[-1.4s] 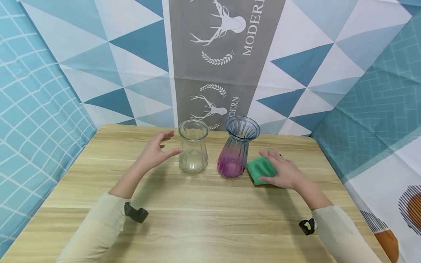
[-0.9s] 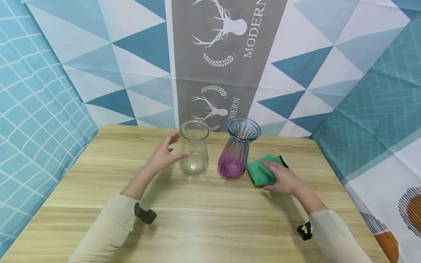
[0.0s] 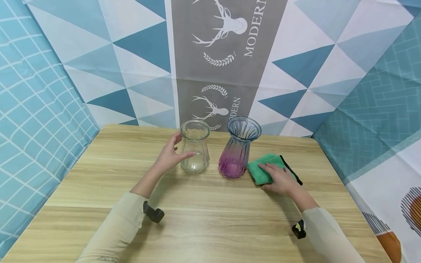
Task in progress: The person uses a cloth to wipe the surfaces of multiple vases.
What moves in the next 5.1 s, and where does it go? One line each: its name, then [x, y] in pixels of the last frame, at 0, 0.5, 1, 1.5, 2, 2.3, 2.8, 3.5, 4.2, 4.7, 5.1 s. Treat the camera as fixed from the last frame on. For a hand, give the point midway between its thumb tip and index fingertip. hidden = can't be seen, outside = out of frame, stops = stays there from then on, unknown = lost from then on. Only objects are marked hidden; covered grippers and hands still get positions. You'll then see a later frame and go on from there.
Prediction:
green cleaning cloth: [267, 169] [267, 168] [266, 166] [264, 169] [266, 173] [260, 176] [243, 179] [226, 173] [213, 165] [208, 164] [204, 162]
right hand: [258, 177] [257, 175] [260, 170] [262, 166] [263, 165] [257, 168] [239, 168] [223, 159] [212, 149] [207, 147] [202, 146]

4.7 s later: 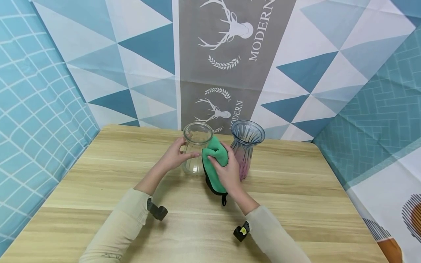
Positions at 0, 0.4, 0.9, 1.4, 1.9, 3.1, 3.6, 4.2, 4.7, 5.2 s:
right hand: [211, 150] [205, 149] [205, 147] [205, 156] [206, 149] [206, 150] [206, 157] [208, 151] [206, 156] [207, 158]

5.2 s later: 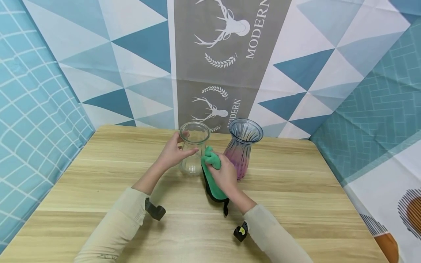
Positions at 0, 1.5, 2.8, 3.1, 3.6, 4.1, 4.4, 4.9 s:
green cleaning cloth: [212, 174] [209, 165] [212, 171] [211, 165] [210, 168] [211, 171] [212, 168] [210, 167]
right hand: [205, 157] [205, 149] [205, 154] [205, 149] [203, 151] stops

